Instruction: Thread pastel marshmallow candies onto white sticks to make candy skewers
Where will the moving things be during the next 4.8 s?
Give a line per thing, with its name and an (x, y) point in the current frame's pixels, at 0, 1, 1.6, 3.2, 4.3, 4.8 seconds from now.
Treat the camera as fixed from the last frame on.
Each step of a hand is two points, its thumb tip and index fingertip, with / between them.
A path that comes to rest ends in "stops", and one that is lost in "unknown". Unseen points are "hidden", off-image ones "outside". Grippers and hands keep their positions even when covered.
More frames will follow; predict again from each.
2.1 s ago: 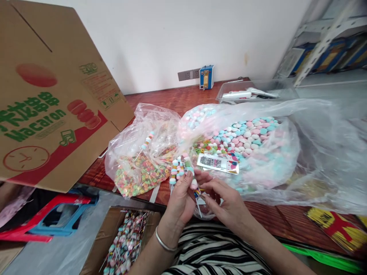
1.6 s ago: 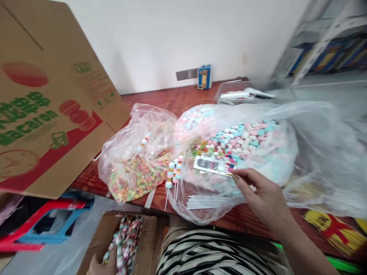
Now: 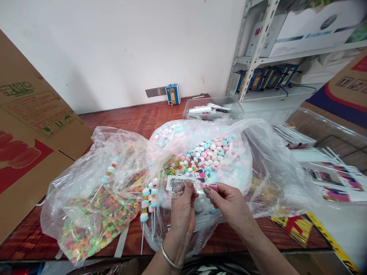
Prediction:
pastel marshmallow skewer: (109, 173) (109, 173) (109, 173) hidden (173, 210) (184, 214)
clear printed candy wrapper: (196, 188) (185, 193) (157, 196) (75, 224) (121, 205) (132, 200)
left hand: (191, 182)/(190, 185) (176, 182)/(179, 182) (150, 187)/(156, 182) (60, 220)/(60, 224) (111, 199)/(111, 194) (124, 195)/(124, 191)
right hand: (206, 186)/(210, 198) (207, 221)/(199, 199) (162, 209)/(155, 209) unknown

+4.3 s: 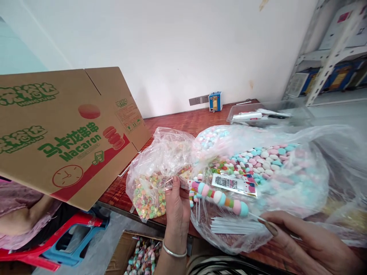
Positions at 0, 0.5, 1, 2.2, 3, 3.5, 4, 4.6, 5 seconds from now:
pastel marshmallow skewer: (222, 200) (233, 206) (245, 213) (246, 208) (247, 207) (247, 202) (245, 198) (245, 196) (236, 190)
clear printed candy wrapper: (179, 183) (188, 182) (202, 180) (223, 177) (225, 180) (231, 181) (234, 183) (240, 184) (236, 187)
left hand: (177, 175)/(175, 172) (187, 174)/(185, 172) (204, 173)/(203, 174) (227, 172)/(225, 169) (230, 171)/(233, 173) (238, 174)/(241, 180) (236, 172)/(238, 172) (241, 175)/(245, 178) (233, 170)/(234, 169)

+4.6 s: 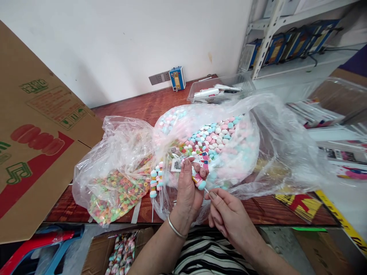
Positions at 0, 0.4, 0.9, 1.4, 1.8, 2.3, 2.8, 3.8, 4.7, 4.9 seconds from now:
pastel marshmallow skewer: (196, 176) (190, 172) (190, 169) (194, 163) (203, 157) (203, 157) (195, 160) (197, 162) (193, 154) (193, 154)
clear printed candy wrapper: (190, 168) (187, 171) (189, 168) (190, 157) (202, 156) (203, 157) (195, 159) (197, 160) (193, 154) (193, 154)
left hand: (189, 159)/(195, 160) (183, 155)/(186, 153) (185, 155)/(191, 155) (207, 165)/(207, 162) (210, 174)/(212, 181) (208, 174)/(209, 179) (211, 177)/(211, 177) (200, 175)/(202, 173) (203, 167)/(200, 163) (202, 167)/(202, 163)
right hand: (210, 191)/(205, 200) (210, 193)/(207, 199) (208, 191)/(200, 196) (211, 188)/(210, 199) (215, 187)/(212, 196) (217, 187)/(212, 195) (212, 189)/(212, 201) (204, 177)/(203, 170) (204, 176)/(203, 175) (207, 175)/(203, 177)

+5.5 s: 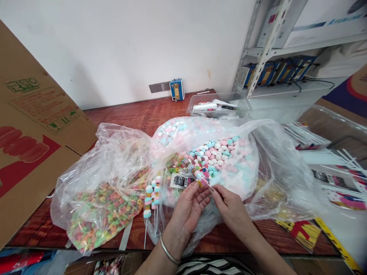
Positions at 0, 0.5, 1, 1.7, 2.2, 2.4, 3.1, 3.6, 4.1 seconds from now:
pastel marshmallow skewer: (194, 170) (195, 170) (192, 173) (194, 172) (193, 177) (195, 177) (188, 178) (203, 188) (207, 186)
clear printed candy wrapper: (194, 170) (195, 170) (192, 173) (194, 172) (193, 177) (195, 175) (187, 176) (202, 186) (207, 184)
left hand: (199, 183)/(202, 182) (206, 190)/(208, 183) (204, 192)/(204, 192) (206, 191)/(208, 190) (208, 193)/(210, 199) (206, 193)/(210, 194) (203, 202)/(200, 200) (214, 212)/(213, 211) (209, 209)/(209, 211)
right hand: (212, 188)/(211, 193) (212, 197)/(210, 201) (206, 205)/(207, 216) (208, 203)/(206, 211) (212, 195)/(209, 194) (209, 198)/(206, 199) (240, 237)/(240, 247) (260, 229)/(263, 231) (266, 217)/(261, 220)

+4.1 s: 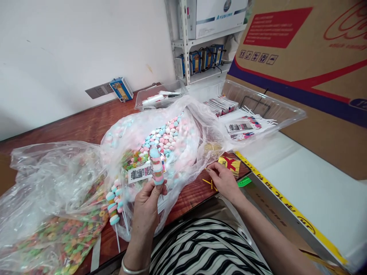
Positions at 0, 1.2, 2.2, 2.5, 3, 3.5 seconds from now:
pastel marshmallow skewer: (157, 166) (177, 164) (170, 158) (173, 159) (164, 158) (155, 209)
clear printed candy wrapper: (156, 164) (178, 162) (171, 157) (173, 157) (164, 156) (154, 214)
gold twist tie: (212, 183) (210, 179) (168, 175) (170, 175) (162, 175) (159, 181)
left hand: (161, 182)/(165, 185) (167, 177)/(173, 180) (167, 173)/(169, 174) (168, 177)/(172, 174) (161, 176)/(169, 179) (151, 180)/(157, 176)
right hand: (209, 169)/(207, 173) (209, 185)/(208, 181) (170, 174)/(171, 178) (172, 173)/(173, 178) (166, 176)/(165, 179) (166, 177)/(168, 183)

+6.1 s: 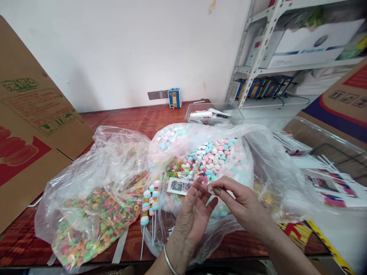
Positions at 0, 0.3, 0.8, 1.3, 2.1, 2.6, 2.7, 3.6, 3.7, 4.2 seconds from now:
clear printed candy wrapper: (202, 188) (203, 194) (199, 199) (198, 195) (199, 200) (198, 200) (198, 201) (192, 199) (192, 198) (196, 201)
left hand: (197, 189)/(199, 178) (203, 194)/(197, 191) (205, 196)/(197, 198) (193, 190)/(191, 191) (202, 198)/(197, 195) (201, 198)/(198, 192) (200, 198)/(197, 195) (197, 197)/(193, 191) (197, 197)/(193, 193) (193, 195)/(190, 196)
right hand: (216, 188)/(209, 189) (215, 195)/(213, 189) (213, 199)/(214, 206) (211, 205)/(217, 204) (212, 201)/(207, 205) (213, 204)/(204, 204) (212, 204)/(204, 203) (210, 205)/(207, 208) (209, 206)/(206, 209) (207, 221)/(205, 209)

